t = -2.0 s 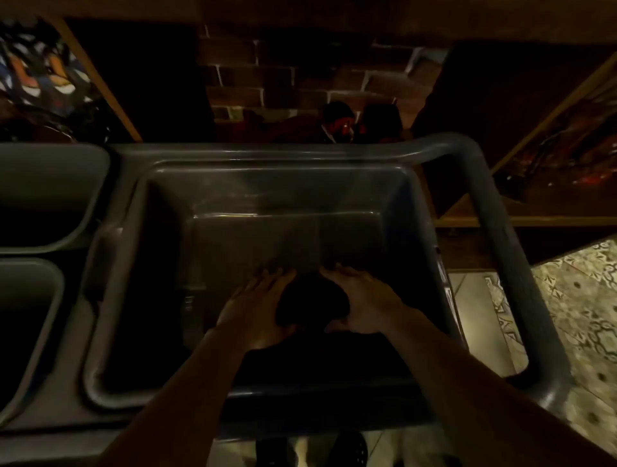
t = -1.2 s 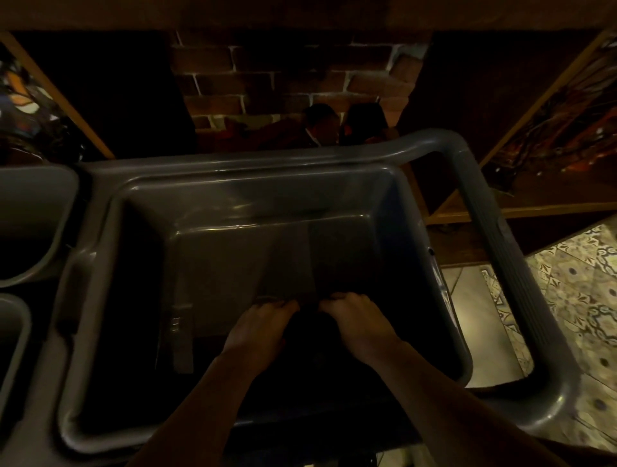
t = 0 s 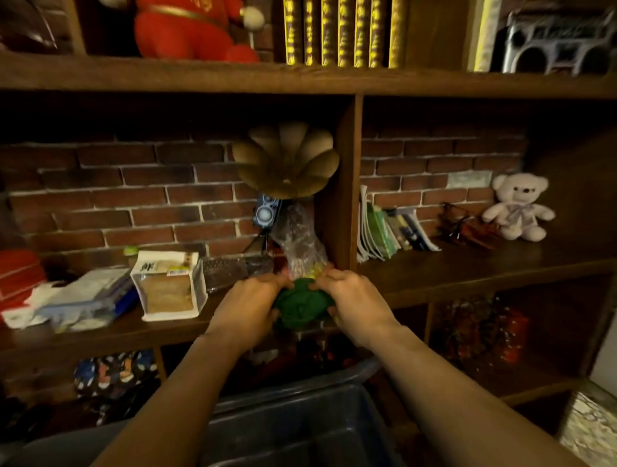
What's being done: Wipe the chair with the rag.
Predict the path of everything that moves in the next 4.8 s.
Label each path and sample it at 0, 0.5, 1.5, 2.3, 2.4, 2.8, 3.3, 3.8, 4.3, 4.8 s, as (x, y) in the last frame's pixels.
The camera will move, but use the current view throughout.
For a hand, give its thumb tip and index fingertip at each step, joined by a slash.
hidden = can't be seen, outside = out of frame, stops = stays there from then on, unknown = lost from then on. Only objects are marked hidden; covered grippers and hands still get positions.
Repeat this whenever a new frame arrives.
green rag: (303, 303) (427, 253) outside outside outside outside outside outside outside outside
left hand: (277, 312)/(293, 281) (401, 260)/(422, 229) outside outside outside outside outside outside outside outside
right hand: (331, 309)/(309, 283) (464, 270)/(443, 235) unknown

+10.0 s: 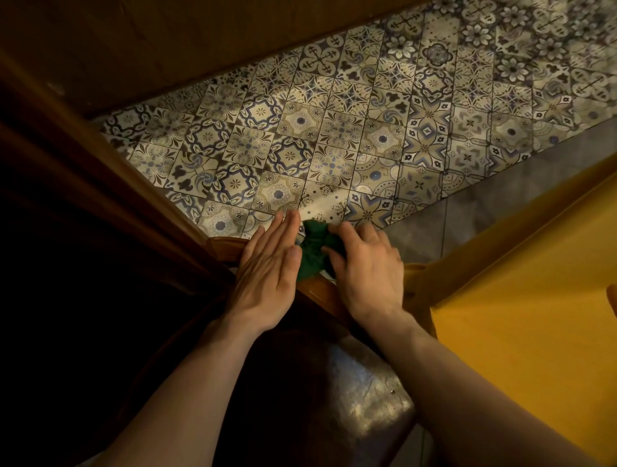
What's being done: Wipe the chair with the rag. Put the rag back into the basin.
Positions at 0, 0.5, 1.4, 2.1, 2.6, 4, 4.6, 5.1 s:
green rag: (317, 250) (363, 248) (451, 369) (486, 404) (543, 449) hidden hidden hidden
left hand: (294, 244)/(297, 211) (309, 254)/(299, 213) (438, 372)/(427, 316) stops
right hand: (326, 246)/(335, 228) (371, 252)/(385, 231) (455, 413)/(460, 362) outside/(516, 419) outside unknown

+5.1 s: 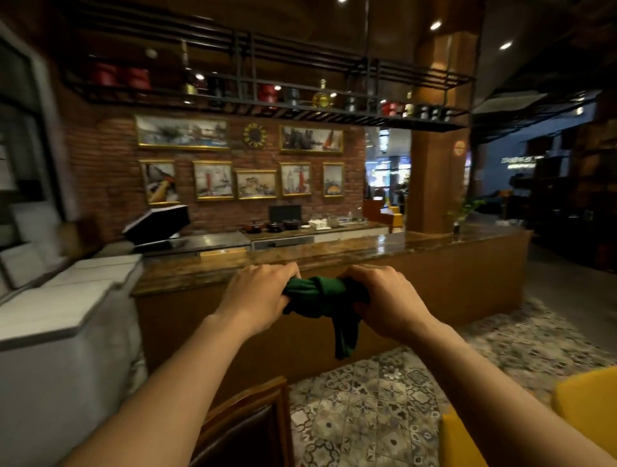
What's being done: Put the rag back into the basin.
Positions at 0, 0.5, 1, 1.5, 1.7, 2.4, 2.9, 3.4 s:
green rag: (325, 299) outside hidden hidden hidden hidden hidden hidden
left hand: (290, 291)/(298, 285) outside unknown
right hand: (350, 299)/(336, 277) (50, 392)/(12, 359) unknown

